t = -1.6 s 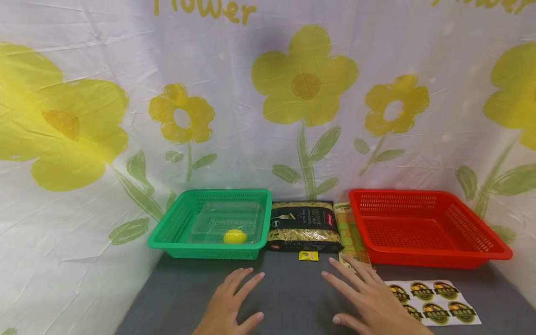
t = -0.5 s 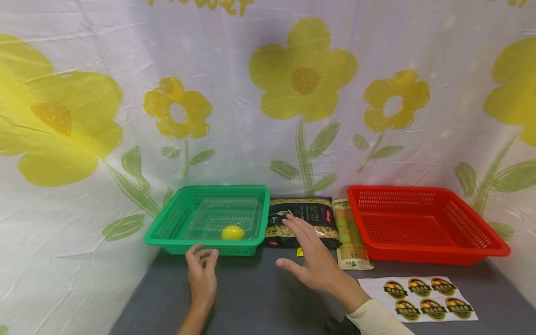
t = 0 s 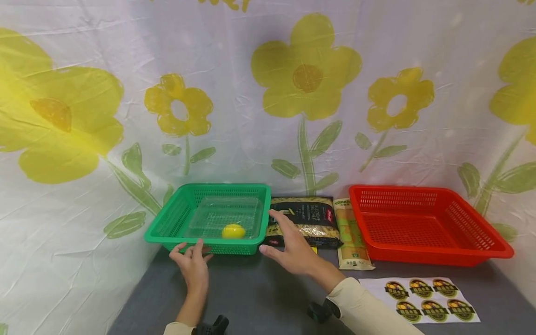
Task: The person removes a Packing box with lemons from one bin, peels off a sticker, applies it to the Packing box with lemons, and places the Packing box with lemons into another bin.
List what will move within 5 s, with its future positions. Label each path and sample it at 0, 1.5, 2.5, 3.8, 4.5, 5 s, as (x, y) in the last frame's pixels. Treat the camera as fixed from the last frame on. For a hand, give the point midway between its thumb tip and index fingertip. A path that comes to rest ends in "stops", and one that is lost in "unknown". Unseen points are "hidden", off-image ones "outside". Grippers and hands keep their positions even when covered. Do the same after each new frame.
clear plastic box with a lemon: (225, 218) (225, 218) (219, 218) (217, 213) (226, 203) (248, 203)
right hand: (258, 227) (243, 202) (239, 211) (241, 197) (254, 189) (279, 189)

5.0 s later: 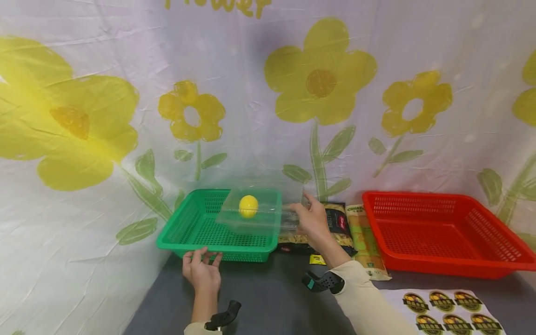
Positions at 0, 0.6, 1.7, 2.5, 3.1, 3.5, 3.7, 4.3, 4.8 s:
clear plastic box with a lemon: (260, 209) (289, 219) (318, 253) (322, 273) (320, 280) stops
left hand: (195, 248) (195, 249) (196, 248) (196, 248) (196, 247) (199, 248) (207, 248) (255, 259) (269, 264)
right hand: (291, 195) (320, 205) (350, 242) (354, 264) (350, 268) (356, 268) (368, 267) (401, 283) (400, 296)

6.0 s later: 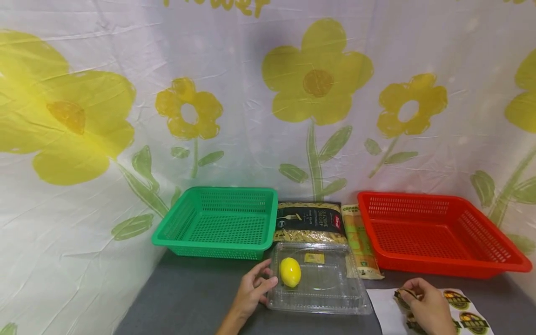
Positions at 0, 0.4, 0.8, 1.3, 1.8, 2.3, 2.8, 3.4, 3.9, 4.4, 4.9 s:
round black and yellow sticker: (404, 297) (400, 289) (389, 276) (369, 259) (349, 254) (337, 254) (318, 260) (313, 265) stops
right hand: (393, 287) (389, 279) (381, 267) (362, 250) (342, 244) (331, 247) (314, 254) (306, 259) (308, 258) (309, 257) (326, 246)

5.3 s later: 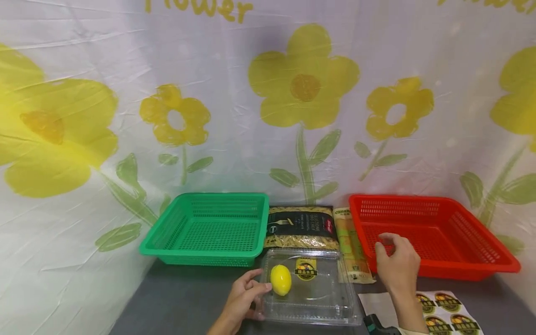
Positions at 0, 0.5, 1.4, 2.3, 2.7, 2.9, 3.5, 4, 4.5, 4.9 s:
clear plastic box with a lemon: (307, 287) (309, 287) (313, 278) (357, 220) (385, 214) (399, 213) (409, 220) (406, 229) (406, 231) (407, 235)
round black and yellow sticker: (306, 272) (306, 272) (309, 262) (348, 202) (376, 198) (391, 198) (404, 205) (408, 222) (406, 223) (406, 227)
left hand: (261, 274) (261, 278) (262, 267) (310, 217) (338, 212) (352, 212) (369, 216) (373, 221) (370, 224) (359, 224)
right hand: (371, 238) (462, 258) (471, 264) stops

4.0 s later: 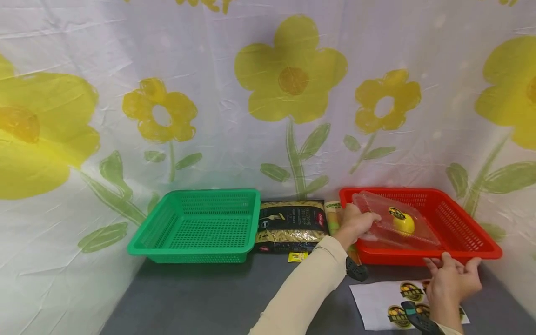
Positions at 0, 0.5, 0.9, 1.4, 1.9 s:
left hand: (364, 214) (361, 217) (350, 217) (329, 217) (298, 233)

